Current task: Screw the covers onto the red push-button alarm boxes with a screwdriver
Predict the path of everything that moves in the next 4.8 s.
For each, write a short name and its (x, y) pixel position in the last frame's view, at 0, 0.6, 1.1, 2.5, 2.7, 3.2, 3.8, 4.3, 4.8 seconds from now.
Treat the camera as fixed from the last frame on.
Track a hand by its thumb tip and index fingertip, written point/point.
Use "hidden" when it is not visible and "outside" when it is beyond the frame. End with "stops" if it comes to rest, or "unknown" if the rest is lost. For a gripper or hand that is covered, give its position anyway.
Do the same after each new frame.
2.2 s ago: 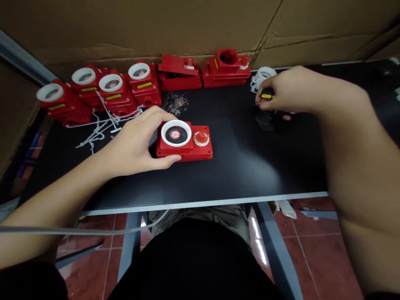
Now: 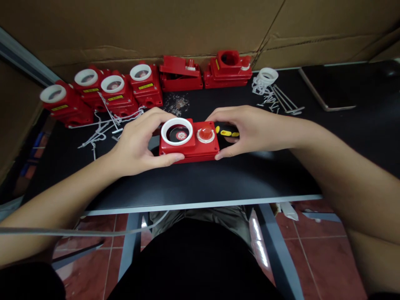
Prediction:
black and yellow screwdriver: (228, 133) (227, 134) (227, 135) (203, 147) (205, 149) (204, 151) (260, 101) (280, 103) (283, 101)
red alarm cover with white ring: (189, 138) (182, 127) (180, 126) (128, 83) (135, 87) (140, 88) (128, 83) (143, 88) (152, 100)
red alarm box base: (190, 156) (190, 154) (190, 154) (184, 151) (184, 152) (188, 152) (197, 145) stops
black disc with red label: (180, 135) hidden hidden (180, 137) (180, 140) (182, 141) (240, 103) (268, 119) (271, 121)
left hand: (183, 158)/(180, 129) (178, 151)/(172, 116) (173, 154)/(170, 118) (102, 86)/(123, 86) (115, 89)/(135, 91) (132, 96)/(142, 96) (113, 90)/(125, 82) (129, 99)/(135, 94) (135, 113)/(141, 100)
right hand: (211, 163)/(202, 136) (211, 163)/(196, 138) (211, 164)/(195, 139) (184, 156)/(173, 138) (184, 156)/(173, 137) (184, 154)/(175, 139) (227, 113)/(218, 105) (259, 119)/(261, 119) (260, 116)/(281, 117)

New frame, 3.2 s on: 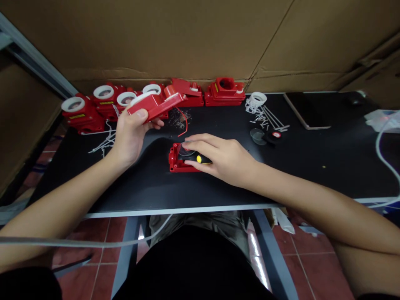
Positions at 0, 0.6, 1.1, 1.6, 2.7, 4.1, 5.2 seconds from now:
black and yellow screwdriver: (205, 159) (252, 120) (271, 120) (273, 119) (291, 118) (225, 131) (224, 138)
red alarm cover with white ring: (154, 104) (145, 100) (156, 105) (162, 114) (167, 118) hidden (193, 134)
red alarm box base: (191, 160) (199, 154) (199, 154) (199, 154) (199, 154) (199, 154) (195, 149)
black disc with red label: (186, 150) (237, 120) (261, 134) (264, 135) (280, 138) hidden hidden
left hand: (147, 111)/(154, 111) (134, 106)/(141, 99) (145, 113)/(148, 108) (148, 124)/(152, 113) (157, 132)/(160, 108) unknown
right hand: (187, 161)/(180, 148) (226, 128)/(218, 121) (253, 134)/(254, 134) (253, 131)/(272, 133) (271, 135)/(281, 132) (215, 135)/(209, 132) (210, 162)/(200, 126)

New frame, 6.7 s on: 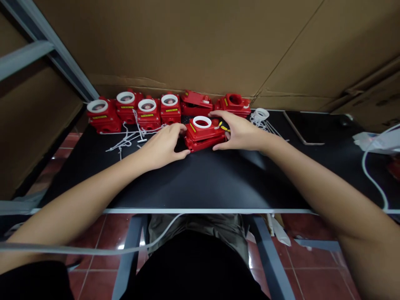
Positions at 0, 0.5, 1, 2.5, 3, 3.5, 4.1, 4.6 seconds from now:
black and yellow screwdriver: (224, 127) (233, 117) (225, 116) (214, 150) (214, 151) stops
red alarm cover with white ring: (204, 130) (211, 117) (205, 115) stops
red alarm box base: (206, 143) (211, 129) (205, 127) stops
small T-shaped metal hammer: hidden hidden hidden (144, 161) (134, 161) (138, 136) (138, 144) (139, 147)
left hand: (186, 152)/(185, 134) (179, 144)/(181, 132) (178, 147)/(180, 141) (155, 152)/(151, 154) (144, 153)/(124, 149) (150, 139)/(139, 135) (145, 136)/(147, 134) (169, 138)/(166, 140)
right hand: (211, 150)/(205, 117) (212, 135)/(216, 113) (205, 132)/(211, 112) (209, 154)/(205, 153) stops

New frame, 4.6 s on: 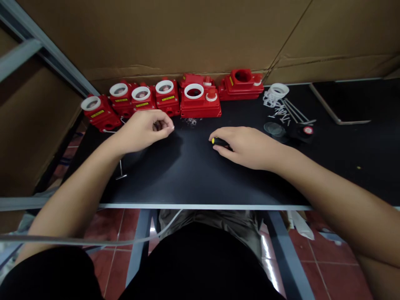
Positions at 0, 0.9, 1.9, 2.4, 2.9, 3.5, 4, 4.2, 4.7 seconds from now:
black and yellow screwdriver: (220, 143) (205, 143) (204, 142) (209, 142) (210, 140) (224, 133) (216, 143) (210, 149) (209, 150)
small T-shaped metal hammer: (141, 142) (144, 147) (161, 146) (168, 145) (171, 144) (187, 142) (185, 151) (188, 152) (185, 150)
white cord: (161, 126) (168, 130) (182, 128) (185, 128) (185, 128) (195, 127) (193, 128) (190, 127) (185, 128)
left hand: (168, 129)/(165, 133) (143, 140)/(147, 128) (144, 142)/(147, 146) (144, 142)/(144, 144) (146, 150)/(146, 153) (173, 146)/(170, 137) (178, 153)/(178, 149) (178, 154)/(179, 156) (180, 156)/(189, 150)
right hand: (214, 147)/(209, 145) (202, 147)/(194, 142) (203, 146)/(197, 141) (207, 145)/(205, 142) (207, 143)/(206, 138) (225, 132)/(221, 128) (212, 144)/(206, 141) (210, 152)/(202, 150) (207, 154)/(202, 151)

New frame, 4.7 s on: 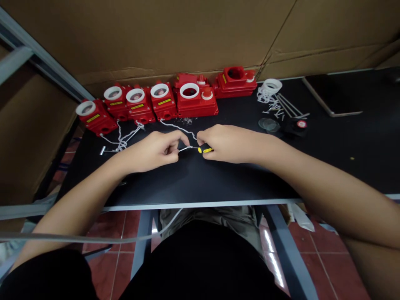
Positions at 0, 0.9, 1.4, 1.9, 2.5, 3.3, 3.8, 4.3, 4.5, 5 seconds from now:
black and yellow screwdriver: (206, 149) (223, 151) (231, 150) (228, 152) (225, 156) (221, 153) (224, 153) stops
small T-shaped metal hammer: (182, 150) (184, 162) (186, 163) (187, 166) (184, 168) (181, 169) (182, 166) (182, 166) (181, 166) (184, 161)
white cord: (181, 128) (173, 129) stops
left hand: (177, 156)/(186, 151) (201, 158)/(200, 148) (207, 158)/(197, 147) (211, 157)/(198, 150) (212, 157)/(198, 155) (213, 157)/(198, 154) (218, 152)/(197, 152) (221, 150)/(199, 149) (219, 150)/(198, 150) (208, 159)/(198, 155)
right hand: (204, 154)/(199, 150) (214, 155)/(213, 152) (210, 152)/(208, 147) (209, 150)/(205, 154) (208, 157)/(206, 159) (208, 158)/(211, 155) (210, 158)/(208, 153) (203, 157)/(206, 156) (211, 157)/(209, 153) (212, 155)/(213, 152)

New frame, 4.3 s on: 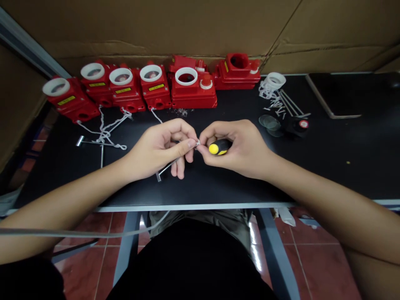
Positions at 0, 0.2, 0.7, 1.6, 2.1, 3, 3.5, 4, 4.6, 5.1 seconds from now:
black and yellow screwdriver: (219, 148) (220, 147) (222, 147) (219, 138) (217, 161) hidden hidden (286, 83) (250, 105) (237, 114)
small T-shaped metal hammer: (173, 164) (172, 164) (175, 157) (182, 150) (188, 145) hidden hidden hidden hidden hidden
white cord: (158, 118) (159, 118) (162, 118) (190, 129) stops
left hand: (220, 148)/(193, 144) (217, 147)/(192, 146) (203, 157)/(192, 151) (196, 159)/(191, 160) (197, 137)/(185, 138) (179, 136)/(185, 126) (179, 142)/(185, 135) (152, 104)/(158, 99) (151, 105)/(149, 82) (153, 90)/(148, 86)
right hand: (197, 154)/(201, 154) (206, 155)/(204, 150) (207, 153)/(209, 149) (213, 137)/(212, 134) (191, 163)/(190, 158) unknown

